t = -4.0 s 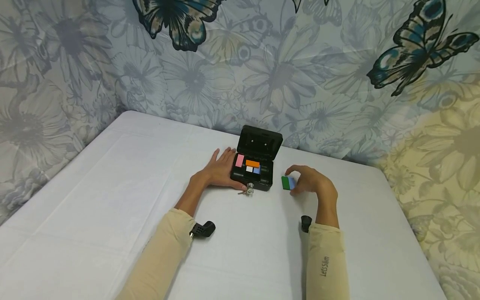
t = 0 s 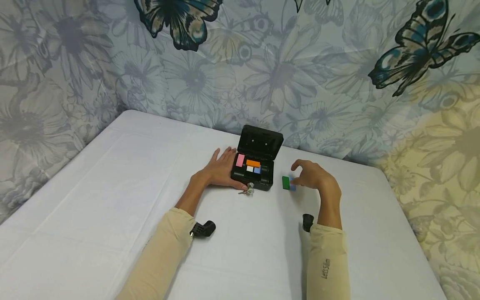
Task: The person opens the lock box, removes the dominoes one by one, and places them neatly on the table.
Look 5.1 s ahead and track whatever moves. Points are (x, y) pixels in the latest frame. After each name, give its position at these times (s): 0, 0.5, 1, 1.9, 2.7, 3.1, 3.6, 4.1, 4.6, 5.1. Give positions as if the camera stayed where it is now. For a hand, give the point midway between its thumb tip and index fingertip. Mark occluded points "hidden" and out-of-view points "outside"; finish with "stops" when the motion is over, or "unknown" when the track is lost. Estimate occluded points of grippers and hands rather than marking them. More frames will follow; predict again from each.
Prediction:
right hand: (298, 178) (291, 170) (281, 165) (261, 166) (258, 167) (257, 167) (258, 164) (261, 162) (264, 161) (268, 161)

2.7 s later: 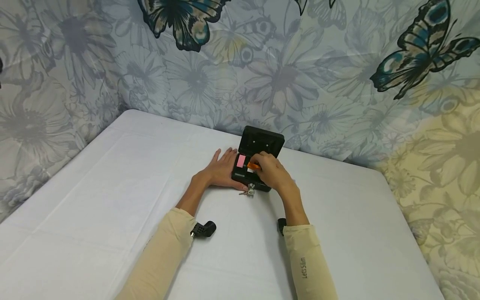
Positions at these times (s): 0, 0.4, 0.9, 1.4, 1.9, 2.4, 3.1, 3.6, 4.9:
orange domino: (253, 166) (253, 167) (254, 165) (256, 163) (259, 162) (262, 163) (264, 162) (264, 162) (285, 161)
right hand: (259, 168) (258, 168) (259, 165) (262, 163) (265, 163) (269, 162) (272, 155) (272, 157) (294, 157)

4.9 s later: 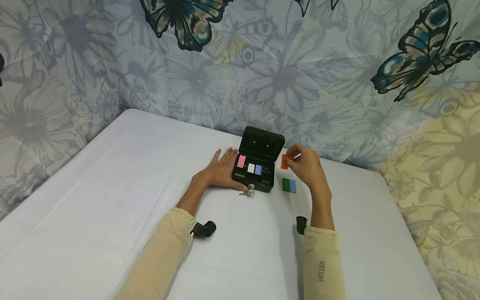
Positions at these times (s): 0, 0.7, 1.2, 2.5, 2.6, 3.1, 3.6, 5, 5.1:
orange domino: (285, 162) (300, 176) (300, 185) stops
right hand: (294, 158) (308, 173) (309, 184) (306, 188) (305, 188) (305, 187) (306, 179) (256, 160) (255, 159)

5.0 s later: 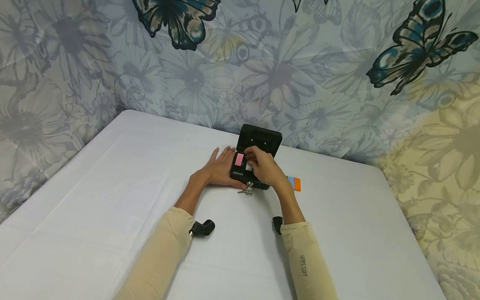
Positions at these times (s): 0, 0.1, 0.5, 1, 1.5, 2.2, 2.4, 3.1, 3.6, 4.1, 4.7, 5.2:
pink domino: (239, 159) (239, 159) (239, 160) (239, 159) (243, 156) (257, 154) (259, 153) (269, 151) (280, 152) (291, 153) (303, 167) (305, 179)
right hand: (253, 158) (252, 157) (248, 159) (245, 165) (247, 158) (264, 150) (267, 149) (278, 148) (289, 148) (299, 150) (310, 163) (312, 177)

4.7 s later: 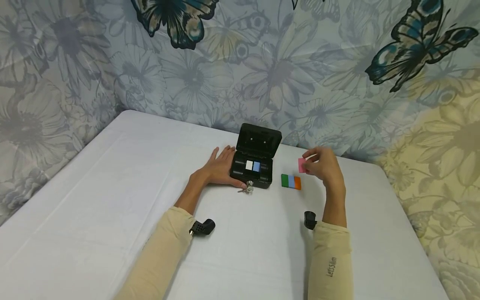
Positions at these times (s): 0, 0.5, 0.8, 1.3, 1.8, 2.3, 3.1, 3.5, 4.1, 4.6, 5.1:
pink domino: (302, 166) (305, 178) (305, 182) stops
right hand: (310, 161) (312, 175) (313, 179) (311, 181) (311, 181) (312, 179) (296, 165) (279, 159) (261, 156) (256, 159) (255, 158)

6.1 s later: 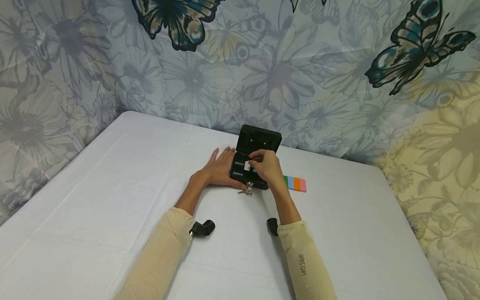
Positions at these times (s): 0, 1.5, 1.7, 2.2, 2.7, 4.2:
white domino: (247, 166) (247, 166) (248, 164) (251, 161) (254, 160) (299, 164)
right hand: (256, 160) (254, 162) (255, 160) (259, 159) (263, 157) (307, 161)

